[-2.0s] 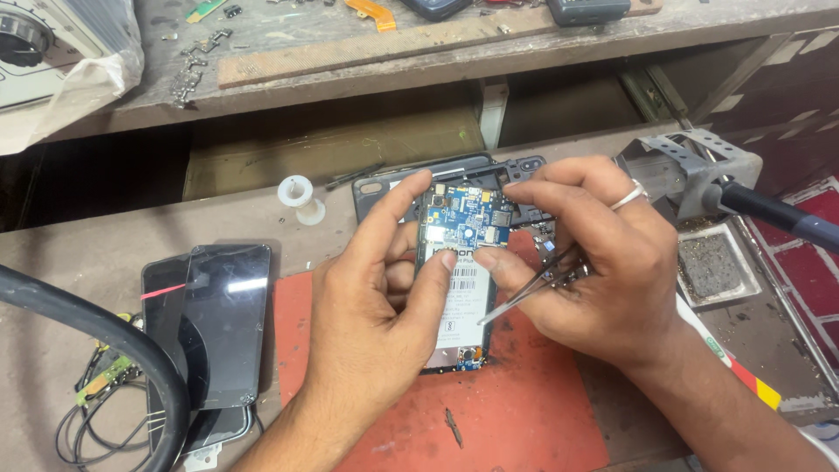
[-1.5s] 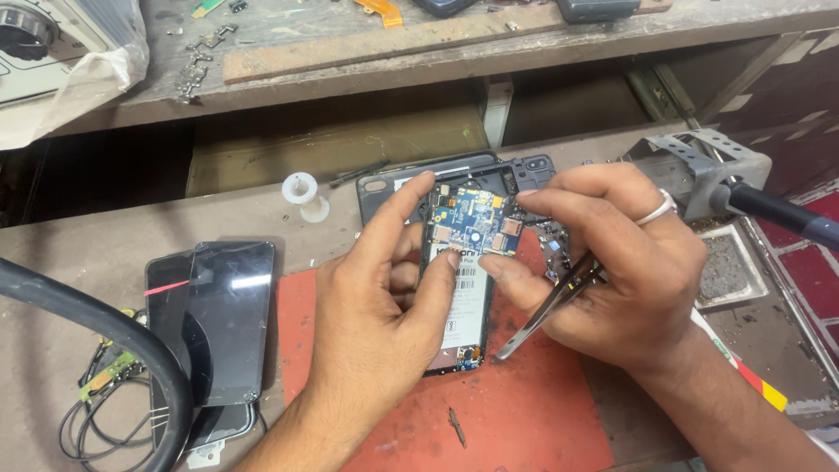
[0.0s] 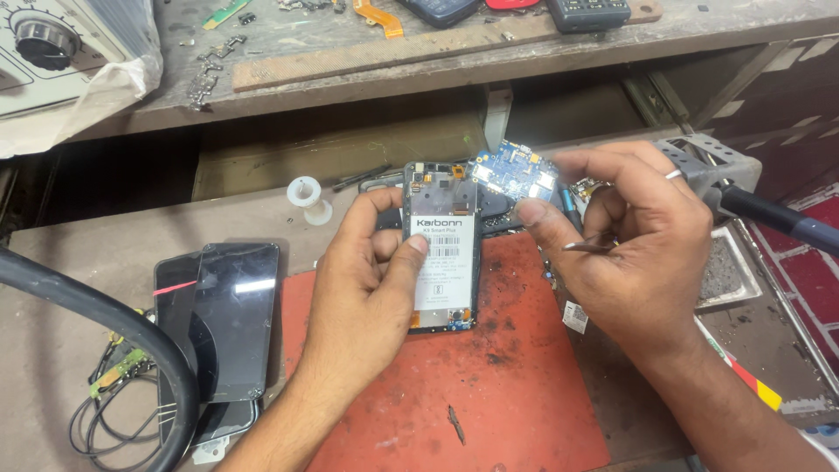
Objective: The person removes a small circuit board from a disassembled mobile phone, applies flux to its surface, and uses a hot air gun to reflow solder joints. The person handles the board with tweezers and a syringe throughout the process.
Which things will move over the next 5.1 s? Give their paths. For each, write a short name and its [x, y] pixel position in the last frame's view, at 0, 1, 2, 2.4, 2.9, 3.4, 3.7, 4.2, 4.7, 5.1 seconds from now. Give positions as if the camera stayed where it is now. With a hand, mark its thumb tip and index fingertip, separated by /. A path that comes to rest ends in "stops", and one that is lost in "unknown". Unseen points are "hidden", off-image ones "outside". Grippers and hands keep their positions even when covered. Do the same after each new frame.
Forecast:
small blue circuit board: [515, 173] [530, 158] [598, 111] [630, 94] [634, 94] [622, 98] [573, 123] [472, 225] [473, 227] [491, 230]
opened phone with white label: [442, 246] [398, 226] [432, 252] [465, 248] [506, 196] [502, 196] [482, 196] stops
metal tweezers: [593, 245] [605, 239] [685, 214] [711, 187] [712, 200] [701, 200] [646, 231] [560, 280] [560, 270] [578, 308]
thin flex cable strip: [465, 170] [475, 160] [551, 101] [578, 81] [581, 81] [572, 84] hidden hidden hidden hidden
left hand: [419, 246]/[417, 205] [419, 268]/[368, 180] [452, 283]/[413, 193] [477, 295]/[456, 197] [509, 237]/[519, 154] [506, 251]/[511, 151] [433, 194]/[434, 129] [427, 254]/[441, 211] [428, 257]/[441, 224] [414, 245]/[422, 214]
right hand: [525, 206]/[555, 168] [542, 189]/[570, 154] [621, 155]/[639, 127] [644, 138]/[664, 114] [648, 129]/[668, 111] [639, 139]/[653, 127] [592, 161]/[611, 136] [489, 257]/[509, 195] [495, 259]/[505, 197] [532, 240]/[534, 242]

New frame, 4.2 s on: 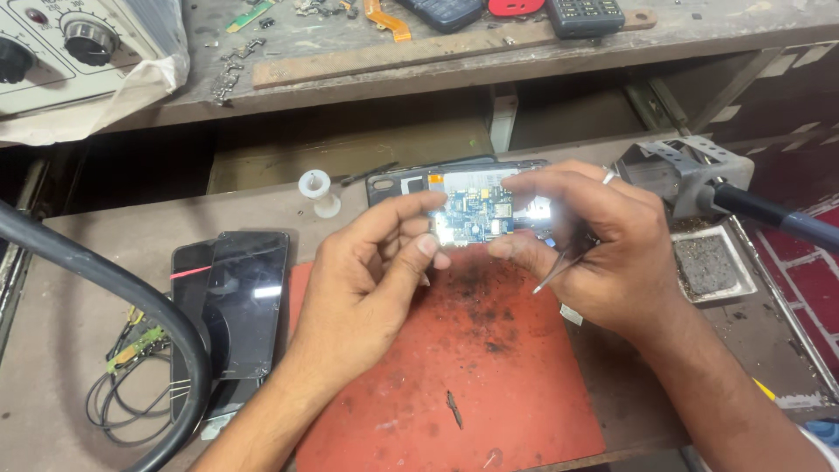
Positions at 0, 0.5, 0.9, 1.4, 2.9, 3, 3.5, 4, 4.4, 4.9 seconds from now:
small blue circuit board: [475, 215] [475, 218] [492, 220] [477, 238] [453, 270] stops
metal tweezers: [557, 269] [559, 261] [574, 295] [547, 309] [566, 199] [566, 205] [557, 220] [563, 230] stops
left hand: [430, 243]/[445, 202] [431, 246]/[445, 215] [418, 234]/[427, 205] [448, 261]/[450, 230] [430, 258]/[439, 232] [430, 252]/[438, 229] stops
right hand: [490, 247]/[510, 186] [496, 249]/[507, 189] [531, 230]/[533, 231] [515, 244]/[522, 248] [517, 228]/[515, 197] [508, 231]/[513, 203] [505, 240]/[515, 223] [498, 246]/[512, 233] [501, 236]/[514, 223] [496, 240]/[508, 228]

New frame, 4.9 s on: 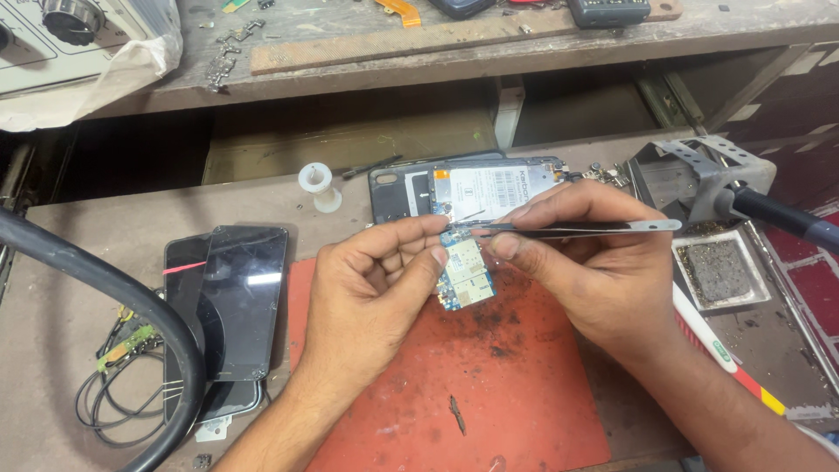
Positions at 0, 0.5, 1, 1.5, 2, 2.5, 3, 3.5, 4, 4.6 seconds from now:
small blue circuit board: [465, 271] [467, 280] [476, 292] [478, 296] [462, 284] [459, 306] [457, 301] [456, 270] [467, 273] [472, 272]
metal tweezers: [574, 229] [644, 193] [546, 232] [540, 235] [576, 210] [541, 216] [446, 193] [539, 227] [560, 245] [571, 236]
thin flex cable strip: [469, 215] hidden hidden hidden [503, 201] [483, 201] [407, 188] [399, 199] stops
left hand: [438, 255]/[445, 222] [447, 264]/[457, 232] [456, 276]/[472, 247] [458, 277]/[472, 244] [443, 267]/[448, 233] [441, 284]/[452, 262] [436, 282]/[447, 260] [437, 259]/[444, 233] [426, 247]/[445, 225] [451, 278]/[459, 250]
right hand: [510, 240]/[522, 229] [646, 170]/[593, 201] [496, 250]/[491, 256] [494, 250]/[494, 256] [524, 209]/[513, 202] [509, 213]/[503, 197] [423, 196]/[417, 174] [494, 235]/[477, 219] [495, 264]/[480, 241] [503, 251]/[489, 239]

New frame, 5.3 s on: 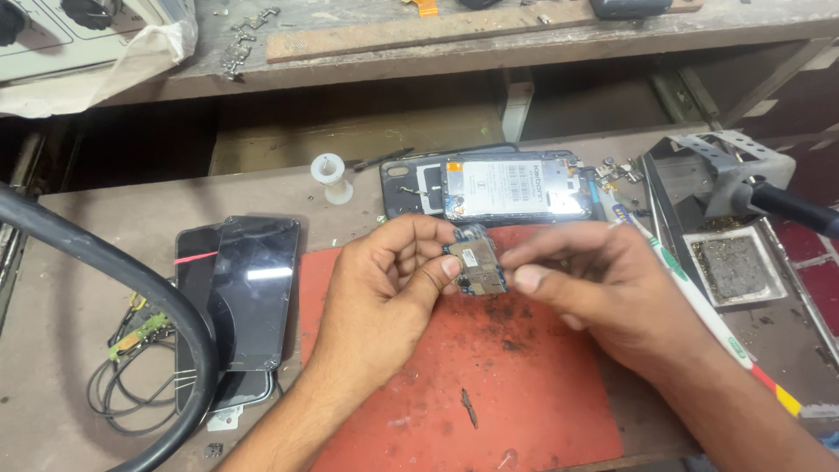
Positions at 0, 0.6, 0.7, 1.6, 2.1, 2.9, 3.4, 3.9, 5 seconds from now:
small blue circuit board: [477, 262] [483, 257] [484, 259] [497, 258] stops
metal tweezers: [593, 240] [600, 248] [603, 248] [615, 240] [605, 241] [595, 239] [596, 239] [597, 240] [590, 238]
left hand: [455, 262]/[464, 246] [447, 252]/[465, 229] [449, 251]/[467, 226] [459, 264]/[477, 239] [457, 261]/[466, 254] [451, 255]/[469, 250] [456, 256]/[474, 244] stops
right hand: [525, 281]/[511, 265] [522, 269]/[515, 252] [522, 270]/[517, 251] [533, 265]/[522, 243] [545, 255]/[519, 252] [537, 258]/[516, 243] [539, 253]/[522, 241] stops

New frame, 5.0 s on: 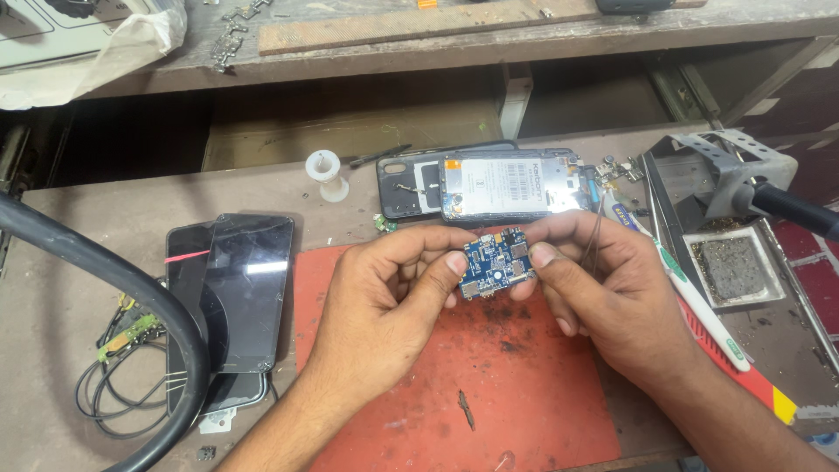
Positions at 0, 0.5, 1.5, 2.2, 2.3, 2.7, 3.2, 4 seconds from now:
small blue circuit board: [496, 264] [494, 263] [497, 261] [497, 258] [497, 256] [490, 263] [451, 255] [453, 258]
metal tweezers: [593, 239] [591, 238] [594, 238] [602, 245] [604, 244] [609, 249] [625, 231] [603, 277]
left hand: [461, 261]/[477, 245] [459, 261]/[475, 245] [464, 267]/[477, 235] [448, 261]/[471, 232] [453, 263]/[473, 227] [469, 277]/[478, 225] [484, 295]/[475, 216] [488, 298]/[474, 233]
right hand: [543, 254]/[525, 241] [543, 255]/[526, 242] [545, 254]/[527, 241] [536, 265]/[528, 239] [534, 264]/[530, 237] [544, 262]/[533, 245] [676, 197]/[588, 208] [561, 287]/[562, 265]

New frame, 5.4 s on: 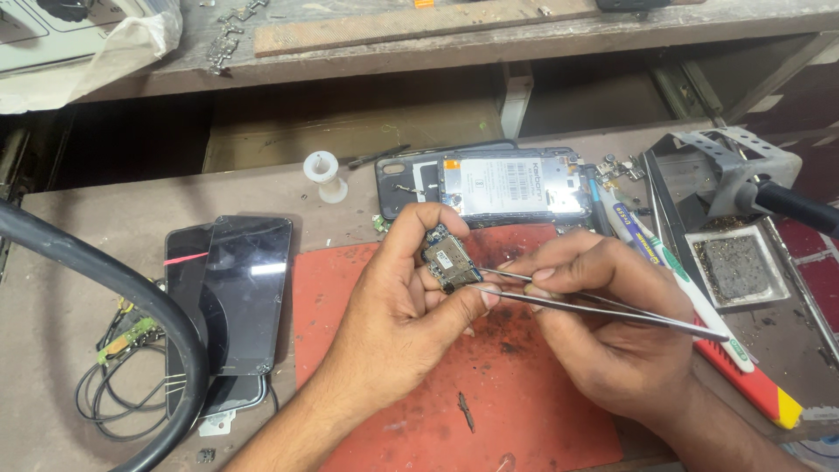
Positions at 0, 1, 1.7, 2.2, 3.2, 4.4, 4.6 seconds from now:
small blue circuit board: [451, 260] [452, 260] [453, 262] [455, 263] [456, 264] [462, 273] [462, 274]
metal tweezers: [603, 305] [607, 304] [599, 293] [606, 272] [609, 272] [588, 260] [579, 263]
left hand: [479, 292]/[466, 234] [484, 293]/[470, 236] [491, 289]/[468, 243] [494, 290]/[472, 242] [494, 285]/[472, 244] [498, 297]/[476, 257] [502, 300]/[479, 261]
right hand: [549, 304]/[553, 294] [544, 294]/[554, 288] [540, 290]/[552, 286] [553, 278]/[562, 255] [547, 275]/[561, 257] [540, 277]/[549, 260] [537, 280]/[544, 262]

